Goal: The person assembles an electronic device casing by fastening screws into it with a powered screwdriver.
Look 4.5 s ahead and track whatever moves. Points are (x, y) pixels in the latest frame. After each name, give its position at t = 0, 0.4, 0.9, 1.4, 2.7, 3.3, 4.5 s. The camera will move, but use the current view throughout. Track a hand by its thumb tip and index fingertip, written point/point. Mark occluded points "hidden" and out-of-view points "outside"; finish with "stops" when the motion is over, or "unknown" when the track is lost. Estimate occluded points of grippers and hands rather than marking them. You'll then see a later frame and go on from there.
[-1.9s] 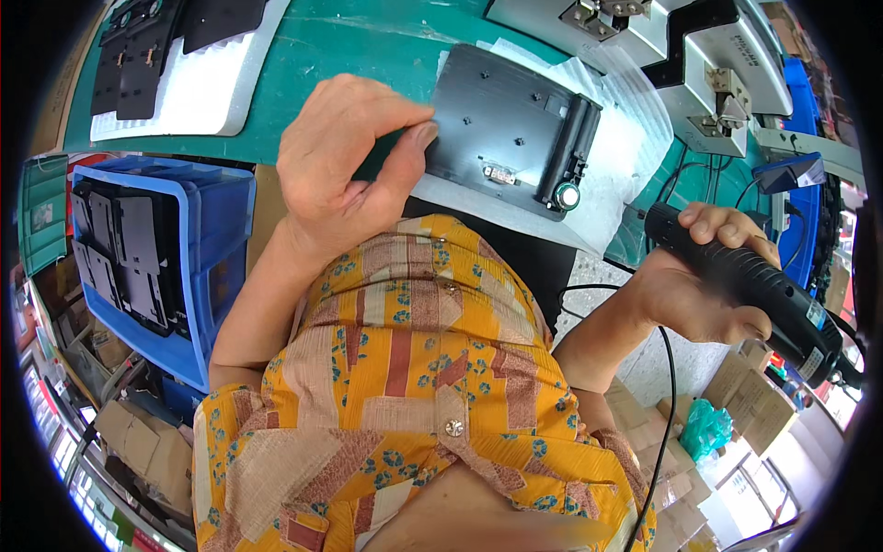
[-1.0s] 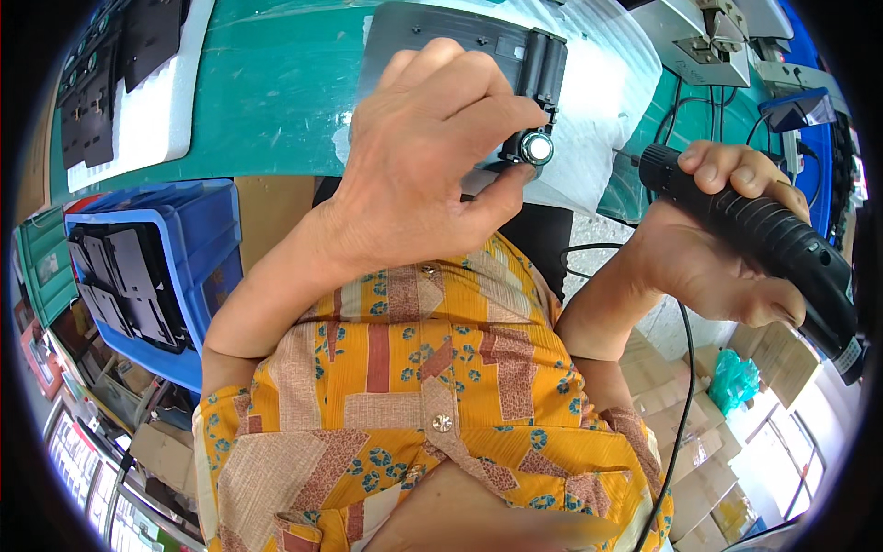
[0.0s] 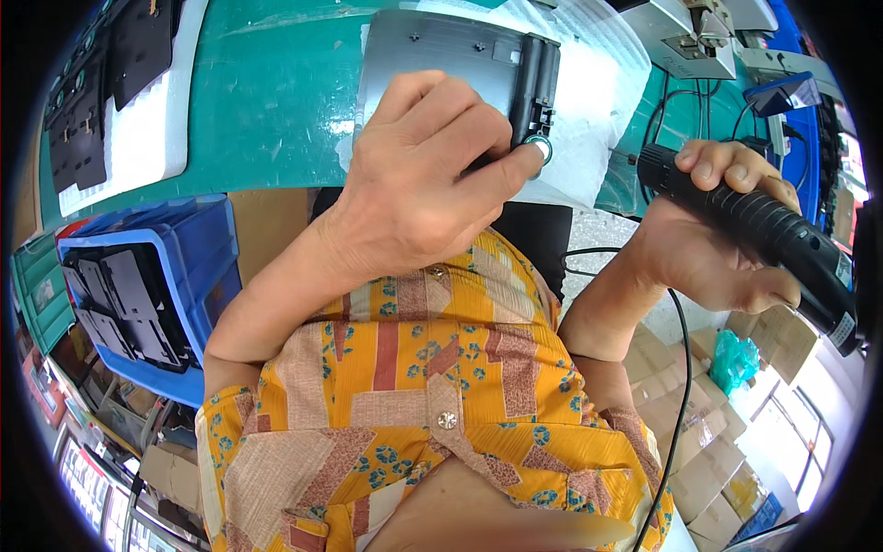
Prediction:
black electric screwdriver: (756, 225) (780, 220) (766, 201) (752, 208) (744, 213) (742, 214) (731, 207)
small round green-rimmed speaker: (538, 149) (537, 148) (536, 151) (539, 149) hidden hidden (509, 143)
left hand: (485, 174)/(536, 155) (483, 160)/(531, 153) (476, 153)/(529, 141) (527, 153)/(537, 146) (523, 148)/(512, 142) (526, 144)/(524, 141) (470, 123)/(468, 131)
right hand: (774, 351)/(788, 189) (819, 334)/(815, 197) (818, 323)/(802, 175) (802, 333)/(792, 188) (786, 328)/(774, 190) (783, 327)/(772, 190) (782, 337)/(761, 182)

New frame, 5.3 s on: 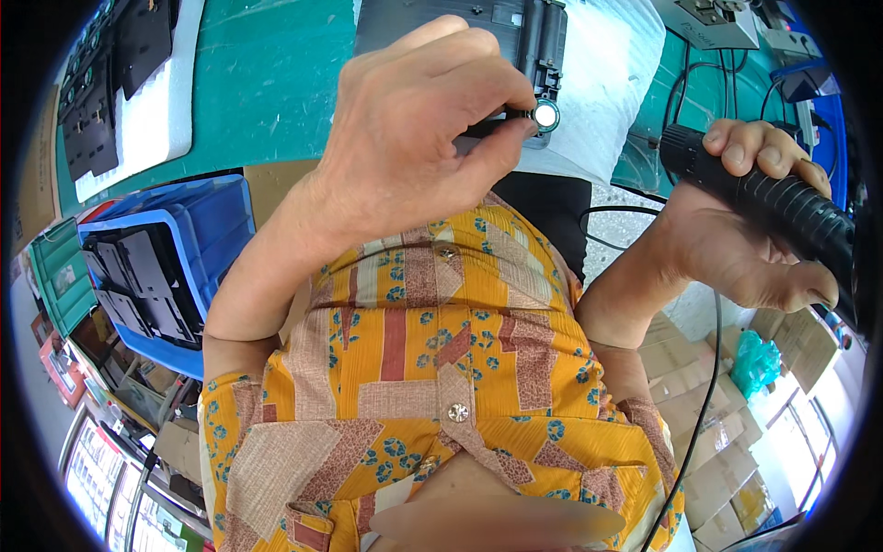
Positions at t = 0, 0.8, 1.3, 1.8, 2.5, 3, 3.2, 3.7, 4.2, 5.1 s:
left hand: (497, 117)/(516, 105) (538, 106)/(516, 106) (514, 108)/(535, 107) (426, 82)/(435, 61) (410, 90)/(415, 68) (411, 81)/(414, 67) (412, 84)/(417, 68) (413, 91)/(415, 72) (413, 90)/(418, 74) (417, 91)/(424, 76)
right hand: (807, 352)/(806, 181) (809, 348)/(805, 176) (809, 345)/(802, 175) (810, 350)/(803, 176) (817, 337)/(816, 173) (810, 342)/(813, 173) (815, 330)/(817, 171) (810, 341)/(808, 168) (813, 329)/(815, 169) (824, 323)/(817, 165)

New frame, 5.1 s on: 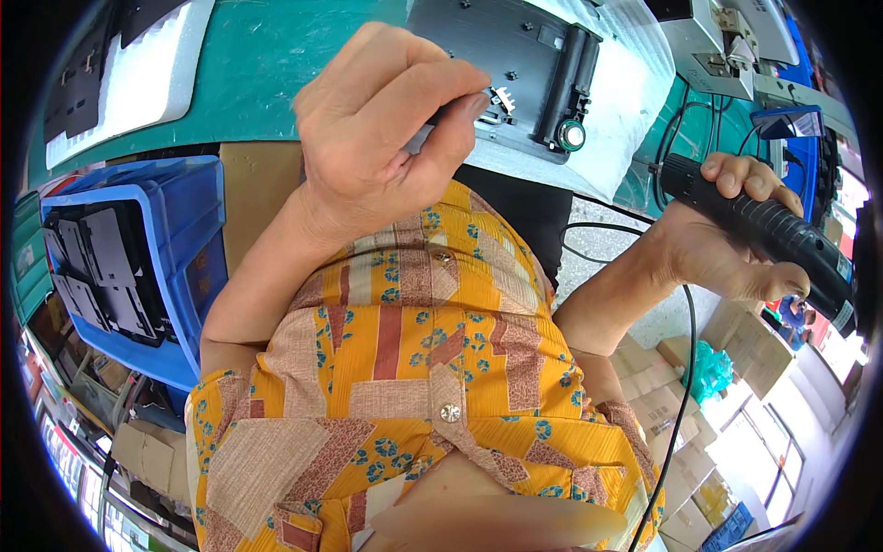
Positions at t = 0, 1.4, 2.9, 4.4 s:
black electric screwdriver: (759, 228) (759, 218) hidden (785, 203)
left hand: (453, 87)/(472, 75) (514, 147)/(574, 135) (540, 182)/(570, 157) (539, 157)/(572, 146)

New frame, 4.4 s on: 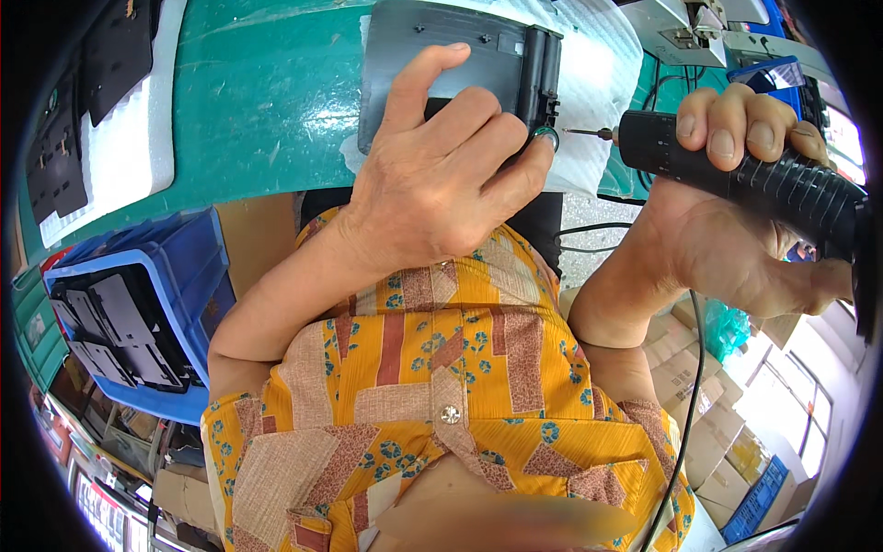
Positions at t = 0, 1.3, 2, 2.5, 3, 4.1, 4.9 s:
black electric screwdriver: (759, 177) (729, 179) (820, 105) hidden hidden (733, 222) (714, 285)
left hand: (508, 165)/(538, 150) (506, 175)/(534, 149) (526, 176)/(529, 174) (536, 182)/(532, 179) (533, 180)/(533, 176) (513, 108)/(546, 128) (513, 108)/(542, 116)
right hand: (821, 371)/(816, 168) (767, 457)/(784, 138) unknown

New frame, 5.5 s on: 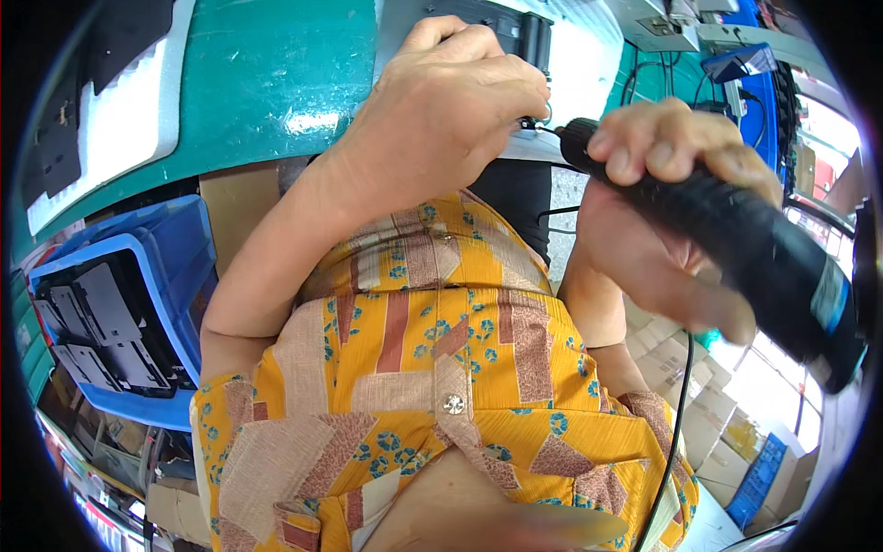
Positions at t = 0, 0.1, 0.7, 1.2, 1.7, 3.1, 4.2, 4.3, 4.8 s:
black electric screwdriver: (717, 224) (730, 201) (723, 133) (697, 128) (670, 140) (664, 136) stops
small slide switch board: hidden hidden (501, 53) (501, 53) (420, 75) (427, 85) (419, 80) (419, 82) (422, 91)
left hand: (497, 118)/(534, 108) (497, 118)/(537, 104) (454, 10)/outside (420, 62)/(434, 52) (387, 78)/(407, 66) (400, 92)/(399, 80) (398, 75)/(405, 69) (401, 75)/(408, 73) (389, 85)/(396, 78)
right hand: (714, 384)/(737, 165) (749, 356)/(751, 166) (764, 184)/(731, 100) (747, 208)/(722, 101) (739, 257)/(710, 118) (736, 249)/(694, 108) (729, 242)/(691, 103) stops

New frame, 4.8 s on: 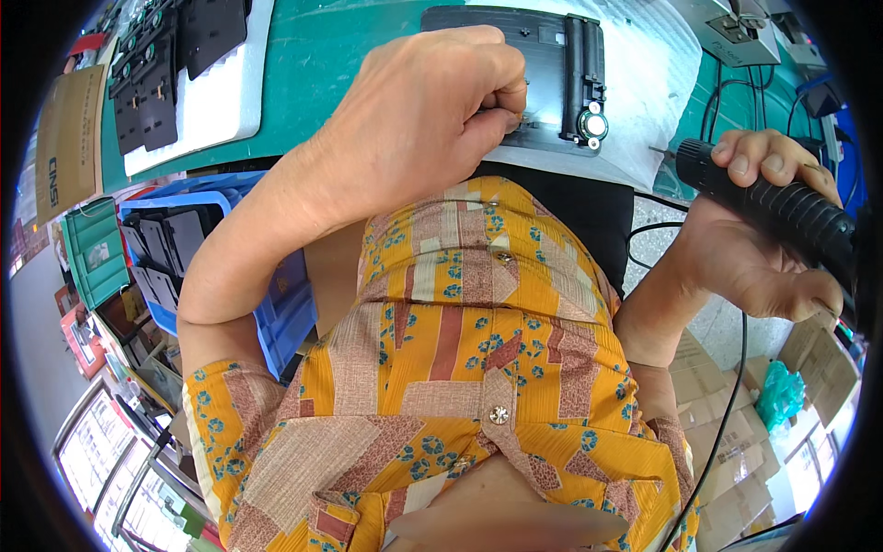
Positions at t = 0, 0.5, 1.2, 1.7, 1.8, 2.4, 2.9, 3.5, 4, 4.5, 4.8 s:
black electric screwdriver: (775, 207) (778, 209) (799, 214) (802, 216) (803, 215) (815, 235) (808, 242) (809, 235) stops
small slide switch board: (524, 121) (520, 120) (529, 121) (535, 122) (537, 122) (554, 124) (568, 127) hidden hidden hidden hidden
left hand: (492, 109)/(498, 103) (496, 116)/(493, 109) (528, 114)/(505, 107) (509, 124)/(499, 118) (505, 122)/(497, 115) (539, 141)/(548, 130) (536, 127)/(535, 123) (544, 124)/(528, 125) (539, 119)/(543, 113) (545, 129)/(551, 119) (531, 148)/(531, 144)
right hand: (810, 361)/(809, 178) (815, 362)/(811, 175) (833, 351)/(827, 168) (833, 358)/(833, 172) (834, 359)/(835, 172) (833, 391)/(845, 190) (830, 398)/(837, 209) (833, 397)/(840, 201) (834, 393)/(838, 195) (833, 396)/(837, 196) (826, 398)/(843, 191)

